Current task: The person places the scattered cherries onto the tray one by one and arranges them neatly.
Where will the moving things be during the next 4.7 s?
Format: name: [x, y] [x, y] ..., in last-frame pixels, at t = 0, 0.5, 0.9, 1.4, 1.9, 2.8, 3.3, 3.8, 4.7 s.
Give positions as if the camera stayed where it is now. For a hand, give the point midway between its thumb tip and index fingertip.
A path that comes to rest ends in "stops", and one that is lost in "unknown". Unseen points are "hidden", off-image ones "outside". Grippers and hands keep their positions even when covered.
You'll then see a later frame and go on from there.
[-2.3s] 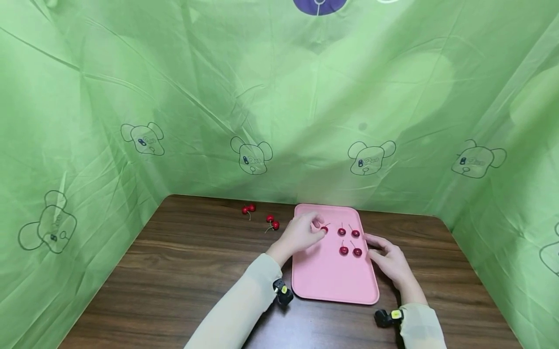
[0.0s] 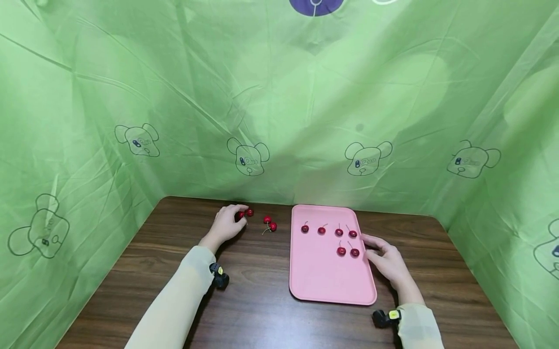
red cherry with stem: [242, 214] [241, 223] [241, 229] [242, 231] [247, 230] [266, 227] [284, 236] [291, 243] [314, 244]
left hand: [244, 214] [242, 223] [241, 230] [243, 233] [246, 233] [266, 230] [284, 239] [292, 246] [315, 247]

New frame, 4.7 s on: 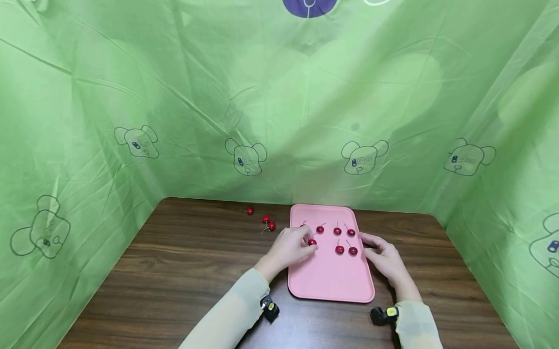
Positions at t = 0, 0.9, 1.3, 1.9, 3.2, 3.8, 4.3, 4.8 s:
red cherry with stem: [312, 242] [323, 249] stops
left hand: [313, 245] [325, 250] [326, 249] [321, 251] [286, 226] [260, 216] [247, 210] [249, 210]

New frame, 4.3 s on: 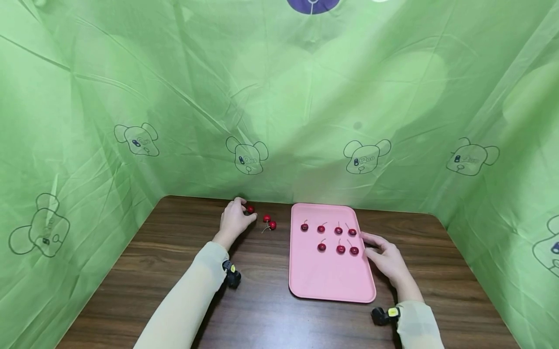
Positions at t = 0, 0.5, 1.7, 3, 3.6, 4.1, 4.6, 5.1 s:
red cherry with stem: [250, 209] [250, 209] [251, 212] [254, 213] [272, 219] [296, 229] [309, 238] [312, 245]
left hand: [248, 209] [250, 210] [251, 214] [255, 214] [274, 221] [296, 231] [310, 241] [312, 249]

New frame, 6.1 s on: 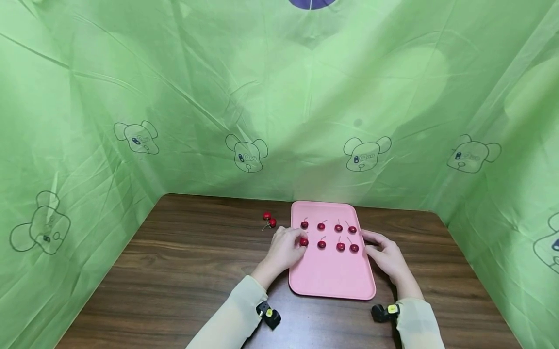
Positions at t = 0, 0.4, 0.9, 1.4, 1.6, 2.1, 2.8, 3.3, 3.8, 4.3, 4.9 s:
left hand: [305, 245] [302, 247] [302, 245] [302, 243] [301, 240] [287, 224] [265, 212] [268, 220] [273, 228] [278, 235] [275, 234]

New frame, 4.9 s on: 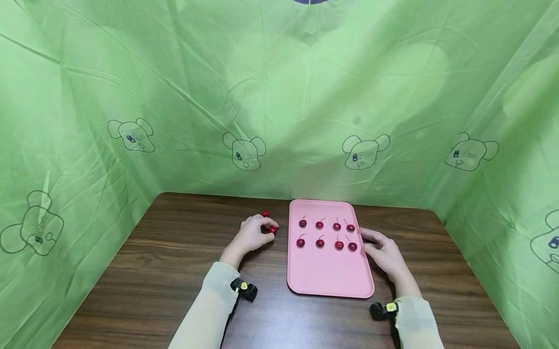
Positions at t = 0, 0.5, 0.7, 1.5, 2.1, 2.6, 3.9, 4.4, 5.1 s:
red cherry with stem: [273, 229] [272, 228] [272, 229] [271, 226] [275, 225] [290, 226] [344, 252] [355, 263] [357, 271]
left hand: [273, 233] [272, 231] [272, 231] [271, 228] [276, 228] [290, 228] [346, 256] [356, 268] [359, 274]

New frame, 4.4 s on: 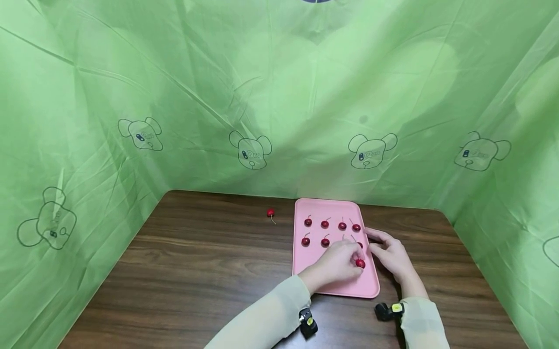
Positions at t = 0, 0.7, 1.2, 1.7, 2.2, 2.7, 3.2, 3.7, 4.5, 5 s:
red cherry with stem: [271, 212] [271, 212] [271, 212] [271, 212] [271, 212] [271, 212] [268, 218] [265, 227] [274, 238] [282, 240]
left hand: [362, 267] [364, 274] [349, 252] [300, 208] [275, 207] [273, 212] [270, 219] [264, 228] [272, 239] [278, 242]

